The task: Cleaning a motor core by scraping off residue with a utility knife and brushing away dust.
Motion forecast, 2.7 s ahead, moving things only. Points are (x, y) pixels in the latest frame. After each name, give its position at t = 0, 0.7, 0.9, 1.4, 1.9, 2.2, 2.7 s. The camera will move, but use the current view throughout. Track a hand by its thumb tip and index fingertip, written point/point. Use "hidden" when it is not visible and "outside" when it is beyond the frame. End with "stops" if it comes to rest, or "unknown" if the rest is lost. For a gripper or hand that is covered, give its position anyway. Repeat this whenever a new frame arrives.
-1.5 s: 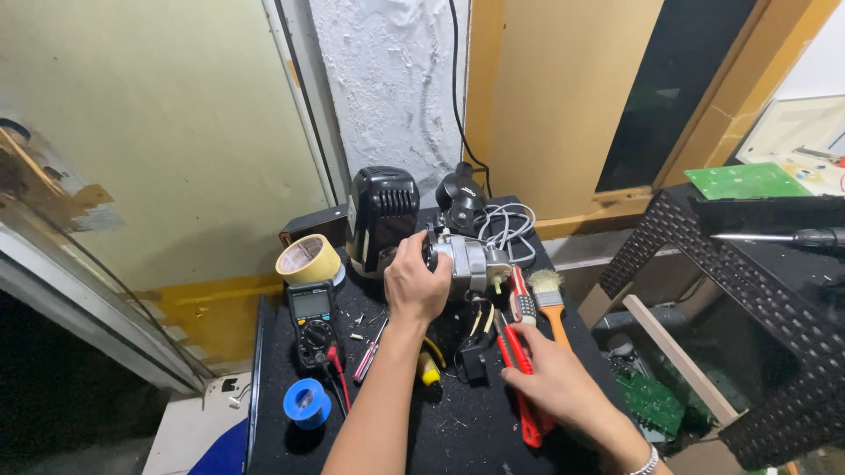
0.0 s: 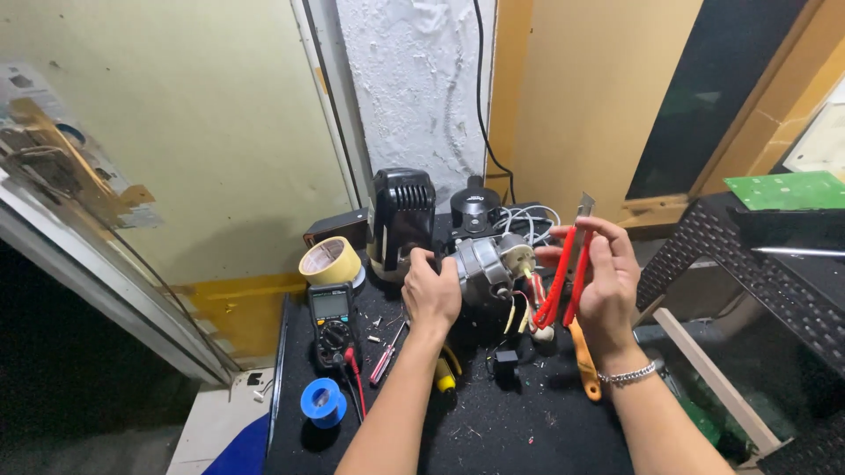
red utility knife: (566, 270) (544, 304) (545, 330) (537, 345) stops
left hand: (444, 260)/(436, 259) (449, 259)/(437, 255) (449, 258)/(438, 255) (455, 259)/(442, 253) (460, 261)/(446, 252) (461, 262)/(447, 253) (459, 255)/(446, 250)
right hand: (595, 239)/(582, 222) (528, 272)/(523, 237) (520, 285)/(514, 252) (509, 291)/(505, 272) (513, 294)/(518, 274) (512, 292)/(516, 278) (514, 289)/(522, 282)

